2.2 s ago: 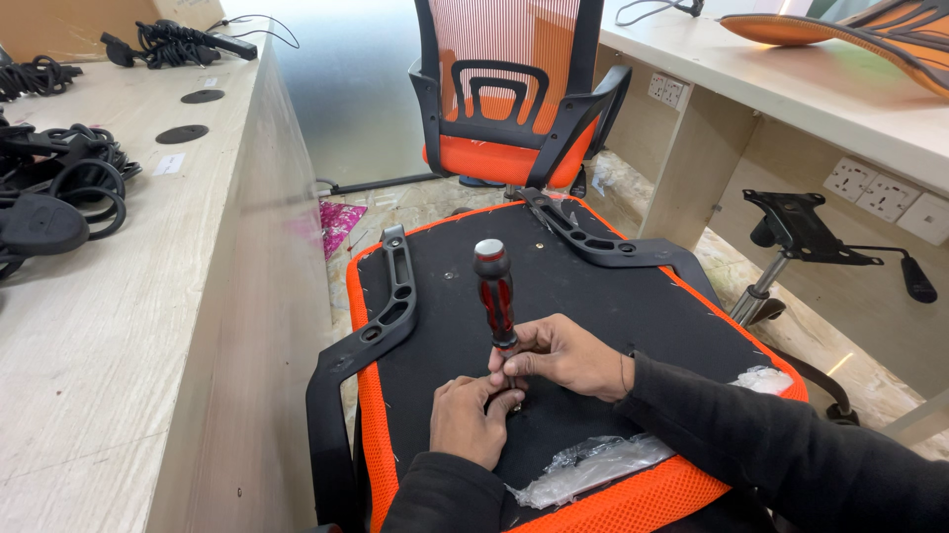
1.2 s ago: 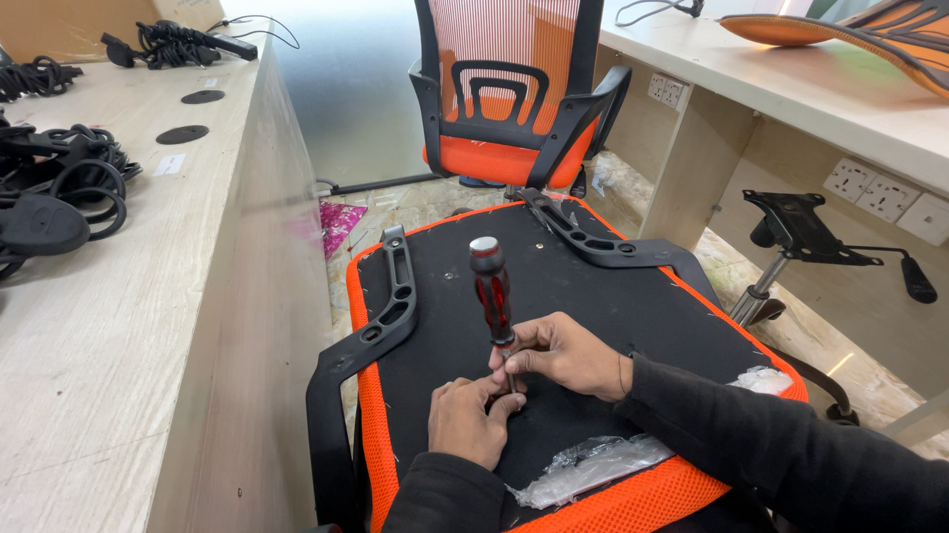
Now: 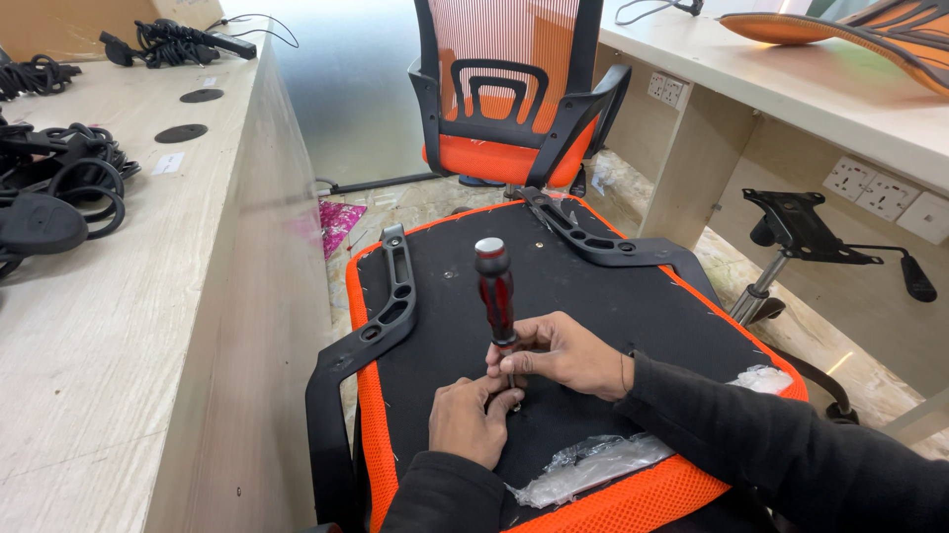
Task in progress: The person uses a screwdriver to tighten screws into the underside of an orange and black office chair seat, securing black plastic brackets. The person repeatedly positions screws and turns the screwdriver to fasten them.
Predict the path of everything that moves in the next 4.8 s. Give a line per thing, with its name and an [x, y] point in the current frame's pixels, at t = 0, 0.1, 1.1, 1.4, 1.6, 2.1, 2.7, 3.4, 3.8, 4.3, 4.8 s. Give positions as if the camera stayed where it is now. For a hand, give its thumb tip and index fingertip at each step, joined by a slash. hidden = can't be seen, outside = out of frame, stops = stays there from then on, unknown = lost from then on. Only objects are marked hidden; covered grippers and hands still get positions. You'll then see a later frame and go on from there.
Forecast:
red and black screwdriver: [500, 317] [498, 318] [504, 321] [508, 323] [507, 325] [503, 327] [503, 319] [508, 236] [489, 211] [478, 209] [465, 204]
left hand: [517, 392]/[514, 387] [517, 389]/[515, 384] [518, 396]/[516, 391] [518, 396]/[519, 388] [519, 394]/[522, 391] [519, 394]/[522, 393] [520, 400]/[514, 391] [492, 365]/[493, 365] [469, 289]/[469, 278] [453, 280]/[458, 278] [456, 273]/[451, 247]
right hand: [506, 366]/[497, 364] [507, 364]/[495, 363] [507, 367]/[499, 366] [506, 373]/[499, 372] [505, 378]/[499, 372] [504, 375]/[497, 374] [503, 370]/[503, 365] [502, 262]/[498, 270] [483, 239]/[480, 243] [472, 238]/[470, 239] [460, 231]/[456, 231]

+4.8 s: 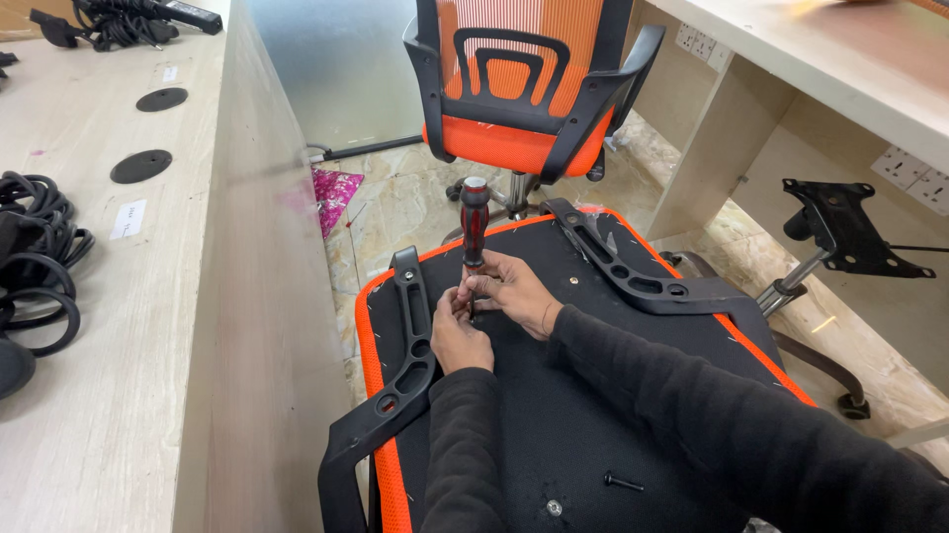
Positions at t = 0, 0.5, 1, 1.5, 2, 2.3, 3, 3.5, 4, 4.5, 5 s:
red and black screwdriver: [473, 249] [459, 250] [460, 252] [459, 255] [444, 261] [441, 260] [460, 251] [451, 253] [462, 253] [450, 255] [452, 254]
left hand: [464, 318]/[458, 289] [469, 313]/[462, 292] [471, 309]/[468, 299] [473, 311]/[467, 306] [464, 306]/[464, 302] [466, 305]/[461, 301] [476, 313]/[464, 312] [476, 314]/[467, 306] [477, 315]/[468, 304] [477, 315]/[468, 305] [476, 316]/[465, 313]
right hand: [469, 280]/[464, 280] [460, 287]/[459, 282] [458, 259]/[444, 269] [457, 268]/[445, 272] [446, 285]/[446, 267] [449, 292]/[449, 285] [461, 291]/[462, 284] [461, 291]/[458, 286] [464, 291]/[461, 281] [459, 291]/[459, 287] [455, 291]/[458, 287]

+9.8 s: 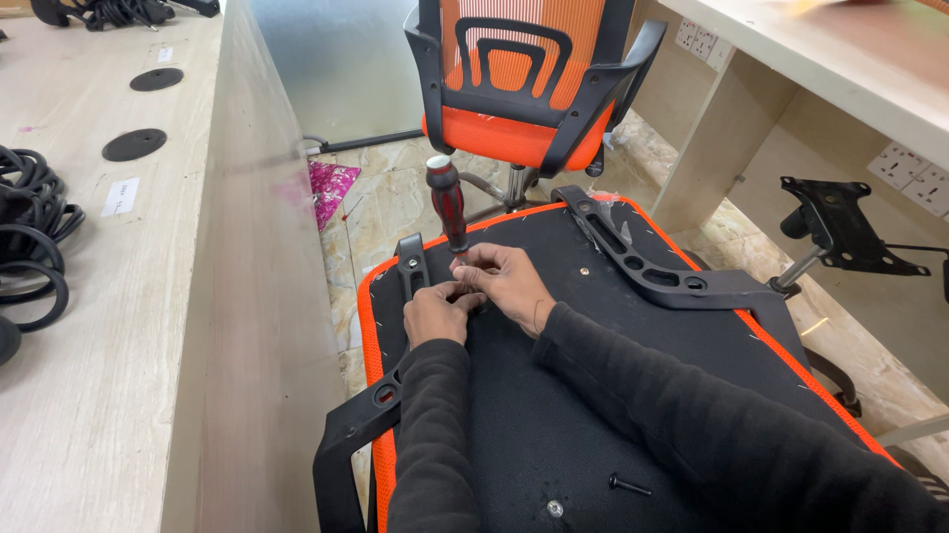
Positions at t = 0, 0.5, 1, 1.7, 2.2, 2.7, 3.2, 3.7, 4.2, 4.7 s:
red and black screwdriver: [454, 228] [460, 233] [465, 213] [468, 216] stops
left hand: [479, 298]/[466, 287] [479, 297]/[467, 289] [464, 282]/[457, 271] [439, 276]/[445, 278] stops
right hand: [460, 272]/[456, 268] [460, 273]/[457, 268] [478, 255]/[458, 253] [469, 320]/[463, 305] [481, 313]/[462, 314] [471, 309]/[464, 287] [470, 311]/[454, 305] [471, 310]/[460, 296] [483, 310]/[461, 308] [469, 306]/[467, 286]

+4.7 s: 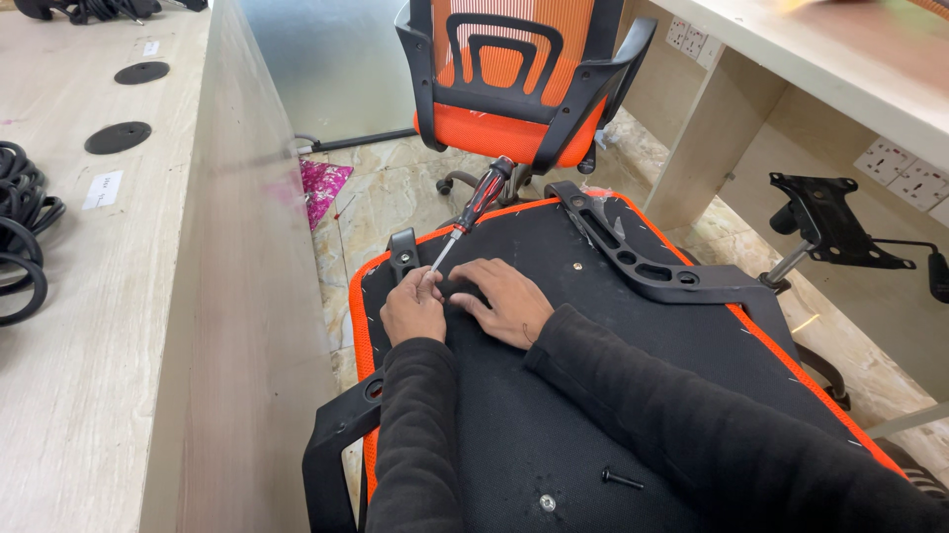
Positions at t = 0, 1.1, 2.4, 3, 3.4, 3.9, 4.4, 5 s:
right hand: [463, 301]/[461, 281] [464, 302]/[458, 294] [461, 306]/[461, 284] [470, 307]/[446, 306] [466, 295]/[452, 289] [466, 299]/[455, 295] [477, 308]/[451, 307] [450, 327]/[431, 300]

